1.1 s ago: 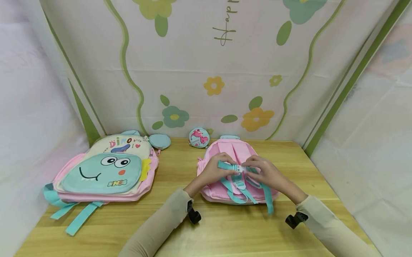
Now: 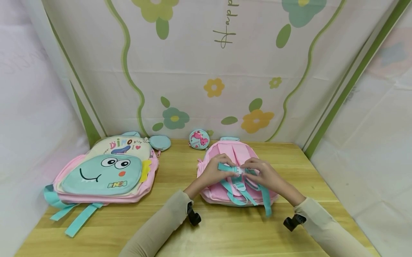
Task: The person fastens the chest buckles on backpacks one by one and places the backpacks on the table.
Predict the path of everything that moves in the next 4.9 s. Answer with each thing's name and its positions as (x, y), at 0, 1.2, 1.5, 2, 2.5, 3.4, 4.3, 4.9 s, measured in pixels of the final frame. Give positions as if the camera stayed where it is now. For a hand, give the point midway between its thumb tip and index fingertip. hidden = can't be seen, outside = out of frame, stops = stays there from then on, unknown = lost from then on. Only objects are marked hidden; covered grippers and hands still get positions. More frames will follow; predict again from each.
left hand: (238, 173) (238, 172) (238, 172) (238, 172) (238, 173) (237, 180) stops
right hand: (243, 174) (242, 174) (241, 173) (242, 173) (244, 175) (245, 180) stops

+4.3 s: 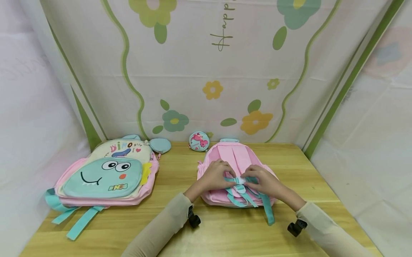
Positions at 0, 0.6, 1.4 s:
left hand: (236, 183) (236, 182) (234, 174)
right hand: (244, 183) (242, 182) (236, 174)

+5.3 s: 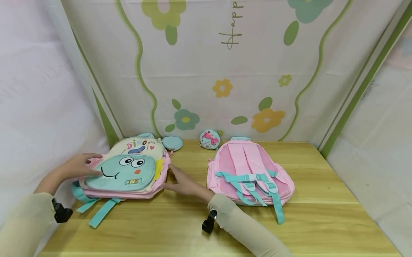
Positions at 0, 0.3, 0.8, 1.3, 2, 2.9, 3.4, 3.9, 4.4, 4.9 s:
pink dinosaur backpack: (127, 168) (127, 168) (128, 168) (131, 169) (143, 169) (156, 166) (161, 165) (167, 163) (173, 161) (178, 159)
left hand: (99, 167) (99, 168) (99, 168) (102, 172) (117, 174) (129, 175) (136, 175) (143, 174) (149, 174) (157, 172)
right hand: (163, 174) (162, 174) (160, 176) (162, 175) (174, 172) (179, 162) (181, 157) (183, 152) (183, 145) (183, 140)

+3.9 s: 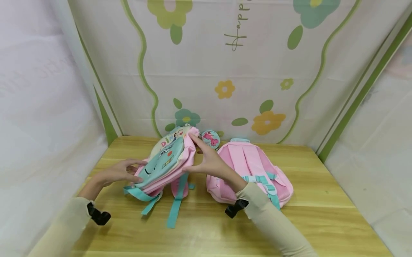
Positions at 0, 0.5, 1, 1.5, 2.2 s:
pink dinosaur backpack: (168, 163) (174, 161) (179, 158) (185, 156) (191, 153)
left hand: (143, 173) (148, 172) (157, 172) (168, 171) (179, 172)
right hand: (185, 151) (185, 145) (185, 139) (187, 135) (181, 132)

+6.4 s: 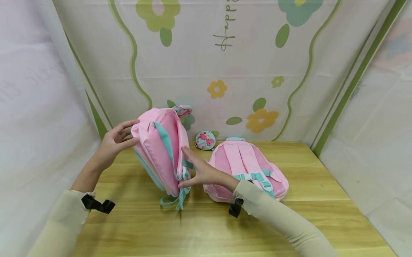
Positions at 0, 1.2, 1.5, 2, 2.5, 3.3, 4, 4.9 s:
pink dinosaur backpack: (162, 153) (154, 153) (150, 154) (149, 157) (152, 158) (163, 167) (163, 168) (164, 171)
left hand: (136, 131) (120, 138) (115, 142) (111, 150) (113, 151) (126, 159) (126, 164) (128, 173)
right hand: (180, 166) (177, 175) (176, 176) (176, 178) (178, 179) (184, 182) stops

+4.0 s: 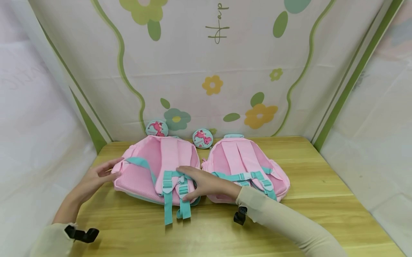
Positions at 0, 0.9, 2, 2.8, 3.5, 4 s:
left hand: (119, 167) (122, 177) (141, 163) (173, 173) (174, 178) (174, 179)

